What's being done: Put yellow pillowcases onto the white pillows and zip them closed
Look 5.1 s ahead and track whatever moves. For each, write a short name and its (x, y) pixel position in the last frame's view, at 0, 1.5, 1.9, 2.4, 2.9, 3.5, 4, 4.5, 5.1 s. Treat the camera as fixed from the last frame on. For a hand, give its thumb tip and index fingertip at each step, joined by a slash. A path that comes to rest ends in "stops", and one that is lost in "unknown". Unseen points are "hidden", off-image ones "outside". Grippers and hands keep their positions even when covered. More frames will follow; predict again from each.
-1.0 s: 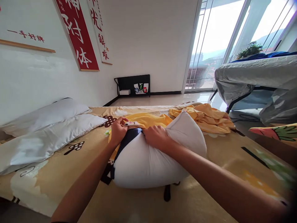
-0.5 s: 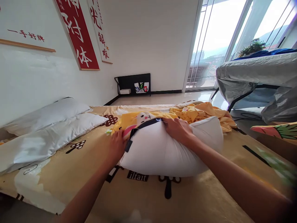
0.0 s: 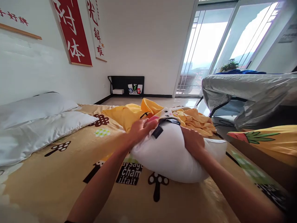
white pillow: (174, 154) (174, 154) (178, 149) (174, 146) (177, 144) (192, 140) (194, 137) (201, 139) (198, 138)
yellow rabbit pillowcase: (137, 114) (131, 123) (127, 124) (126, 124) (133, 119) (142, 110) (153, 108) (160, 104) (157, 104)
left hand: (154, 124)/(153, 123) (137, 135)/(137, 130) (132, 136)/(132, 133) (131, 132)/(133, 132) (123, 134)/(124, 135) (147, 122)/(146, 125) (164, 119)/(164, 121) (170, 114)/(170, 114) (152, 113)/(154, 113)
right hand: (179, 132)/(177, 129) (166, 130)/(164, 128) (137, 171)/(141, 141) (135, 161)/(138, 138) (146, 144)/(151, 122) (149, 144)/(151, 131) (164, 123)/(163, 123) (171, 119)/(174, 118) (163, 119)/(177, 111)

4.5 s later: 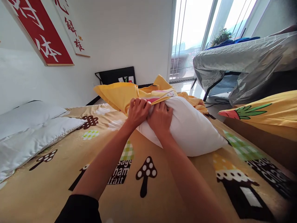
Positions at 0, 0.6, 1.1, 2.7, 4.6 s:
white pillow: (183, 126) (179, 125) (174, 128) (97, 200) (88, 180)
yellow rabbit pillowcase: (135, 94) (132, 95) (127, 103) (80, 129) (85, 119)
left hand: (147, 104)/(148, 104) (129, 106)/(131, 106) (123, 122)/(128, 123) (93, 152)/(96, 125) (81, 142)/(68, 147)
right hand: (151, 109)/(155, 107) (142, 111)/(155, 99) (148, 133)/(151, 111) (110, 217)/(112, 166) unknown

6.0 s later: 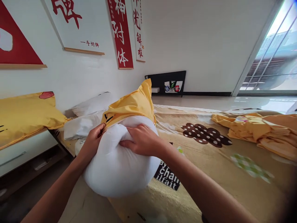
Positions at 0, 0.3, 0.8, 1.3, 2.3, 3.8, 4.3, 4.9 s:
white pillow: (123, 156) (121, 155) (139, 164) (156, 170) (177, 174) (179, 158) (187, 153) (222, 134)
yellow rabbit pillowcase: (132, 105) (129, 107) (132, 119) (152, 122) (164, 131) (179, 113) (194, 119) (212, 28)
left hand: (110, 133)/(105, 135) (114, 132)/(101, 139) (141, 132)/(133, 136) (165, 136)/(157, 138) (170, 166)/(160, 154) (185, 133)/(178, 135) (237, 179)/(213, 174) (129, 87)/(125, 97)
right hand: (120, 142)/(126, 139) (123, 139)/(124, 136) (163, 142)/(160, 126) (171, 166)/(164, 157) (207, 169)/(200, 154) (177, 154)/(178, 145) unknown

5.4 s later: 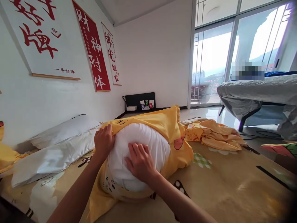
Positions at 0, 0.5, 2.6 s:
white pillow: (137, 155) (133, 157) (151, 151)
yellow rabbit pillowcase: (151, 127) (144, 137) (163, 172)
left hand: (111, 132)/(112, 128) (117, 139)/(120, 141) (127, 151)/(126, 142)
right hand: (126, 158)/(128, 144) (129, 143)/(130, 137) (181, 148)/(175, 141)

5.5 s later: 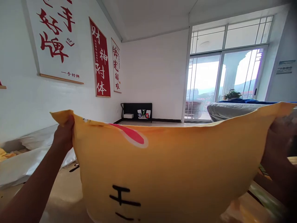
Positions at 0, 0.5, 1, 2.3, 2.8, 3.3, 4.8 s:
yellow rabbit pillowcase: (165, 170) (159, 167) (150, 162) (150, 179) (152, 166) (154, 151) (153, 153)

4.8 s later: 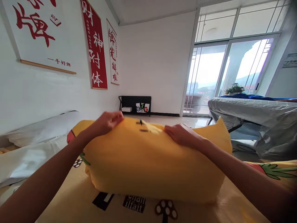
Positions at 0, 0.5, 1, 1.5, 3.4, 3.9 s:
white pillow: hidden hidden hidden (143, 161) (137, 144) (136, 166)
yellow rabbit pillowcase: (153, 160) (160, 177) (157, 156) (150, 180) (137, 155) (136, 166)
left hand: (123, 120)/(118, 124) (122, 146)/(120, 150) (119, 112)/(115, 118) (117, 171)/(120, 163) (96, 143)/(99, 141) (93, 162)/(97, 162)
right hand: (168, 128)/(172, 134) (169, 150)/(171, 152) (178, 115)/(178, 122) (182, 175)/(177, 173) (180, 148)/(177, 151) unknown

